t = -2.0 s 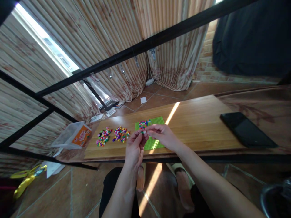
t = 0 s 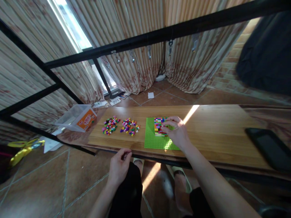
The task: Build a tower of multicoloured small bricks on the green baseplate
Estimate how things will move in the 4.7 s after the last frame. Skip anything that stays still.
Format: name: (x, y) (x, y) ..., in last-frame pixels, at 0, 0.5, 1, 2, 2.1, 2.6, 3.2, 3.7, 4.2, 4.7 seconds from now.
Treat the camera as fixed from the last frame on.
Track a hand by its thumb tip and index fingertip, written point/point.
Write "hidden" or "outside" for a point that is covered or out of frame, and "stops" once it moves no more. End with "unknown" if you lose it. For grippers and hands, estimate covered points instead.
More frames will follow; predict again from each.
small green brick: hidden hidden hidden (160, 134) (159, 134) (168, 127) (164, 127) (164, 127) hidden hidden
left hand: (132, 154)/(132, 153) (131, 154)/(132, 153) (132, 154)/(132, 153) (161, 134)/(158, 133) (162, 134)/(159, 132) (135, 154)/(134, 150) (134, 160)/(136, 157) (134, 160)/(136, 158) (130, 149)/(132, 147) (133, 134)/(133, 131)
right hand: (162, 127)/(162, 126) (164, 129)/(162, 129) (163, 129)/(161, 129) (161, 135)/(158, 134) (161, 135)/(158, 134) (169, 127)/(167, 127) (166, 127)/(164, 127) (166, 130)/(163, 128) (166, 130)/(162, 128) (171, 128)/(167, 125)

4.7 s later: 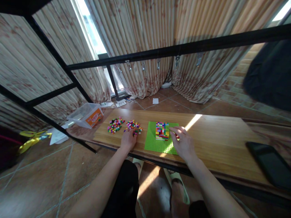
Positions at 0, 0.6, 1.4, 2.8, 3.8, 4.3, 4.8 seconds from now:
small pink brick: hidden hidden (150, 138) (175, 129) (167, 130) stops
handful of small coloured bricks: hidden (135, 134) (150, 144) (151, 146) stops
left hand: (136, 135)/(136, 133) (138, 132)/(138, 133) (150, 139)/(152, 138) (155, 142)/(155, 138) stops
right hand: (173, 133)/(169, 130) (171, 132)/(167, 130) (153, 140)/(149, 138) (176, 129)/(174, 128) (169, 131)/(167, 131) (168, 131)/(168, 130) (167, 131)/(169, 130)

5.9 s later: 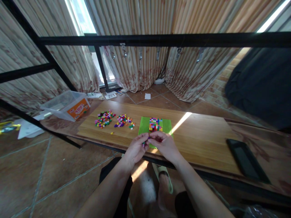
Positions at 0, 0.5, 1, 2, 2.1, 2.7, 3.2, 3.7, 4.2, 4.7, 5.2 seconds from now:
small dark purple brick: hidden (148, 136) (171, 125) (165, 127) (165, 127) (162, 127) (160, 137) (158, 147) (158, 145) (168, 127) (164, 127)
right hand: (149, 140)/(148, 138) (149, 138)/(148, 139) (172, 126)/(171, 124) (165, 129)/(163, 127) (165, 129)/(163, 126) (164, 129)/(162, 123) (165, 128)/(166, 122) (167, 128)/(166, 126) (157, 150)/(157, 149) (168, 128)/(166, 127) (164, 128)/(163, 127)

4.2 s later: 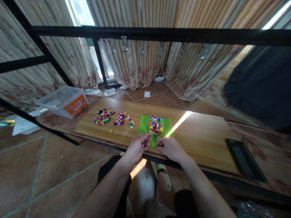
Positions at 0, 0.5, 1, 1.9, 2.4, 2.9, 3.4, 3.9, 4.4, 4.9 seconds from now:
small dark purple brick: (159, 144) (169, 125) (165, 126) (162, 126) (162, 126) hidden hidden hidden hidden hidden
left hand: (149, 135)/(150, 137) (150, 136)/(150, 137) (151, 136)/(150, 137) (150, 137)/(149, 137) (151, 137)/(150, 138) (150, 136)/(150, 138) (137, 126)/(148, 131) (143, 129)/(149, 134) (148, 135)/(147, 135) (148, 139)/(148, 138)
right hand: (158, 148)/(157, 148) (169, 127)/(166, 126) (165, 127)/(164, 125) (163, 126)/(163, 125) (163, 126)/(163, 126) (164, 126)/(164, 124) (147, 141)/(144, 140) (149, 137)/(144, 136) (149, 135)/(146, 134) (149, 135)/(148, 135)

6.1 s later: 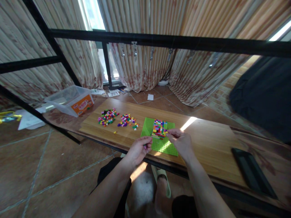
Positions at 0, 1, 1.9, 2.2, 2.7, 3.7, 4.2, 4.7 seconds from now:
right hand: (166, 134)/(167, 133) (166, 132)/(166, 132) (166, 131)/(168, 130) (166, 131)/(167, 128) (165, 131)/(165, 127) (165, 131)/(165, 127) (164, 133)/(163, 131) (153, 140)/(151, 138)

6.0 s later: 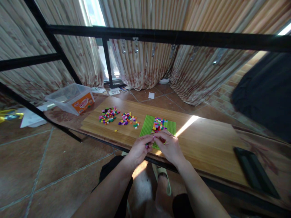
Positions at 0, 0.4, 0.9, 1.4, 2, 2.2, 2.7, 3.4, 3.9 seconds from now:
small magenta brick: (154, 137) (154, 137) (154, 137) (154, 137) (153, 137) (154, 137) (163, 132) stops
right hand: (156, 138)/(152, 138) (156, 138)/(153, 137) (156, 138)/(153, 138) (156, 137)/(153, 137) (156, 138)/(152, 137) (156, 137)/(153, 137) (165, 132)/(164, 132) stops

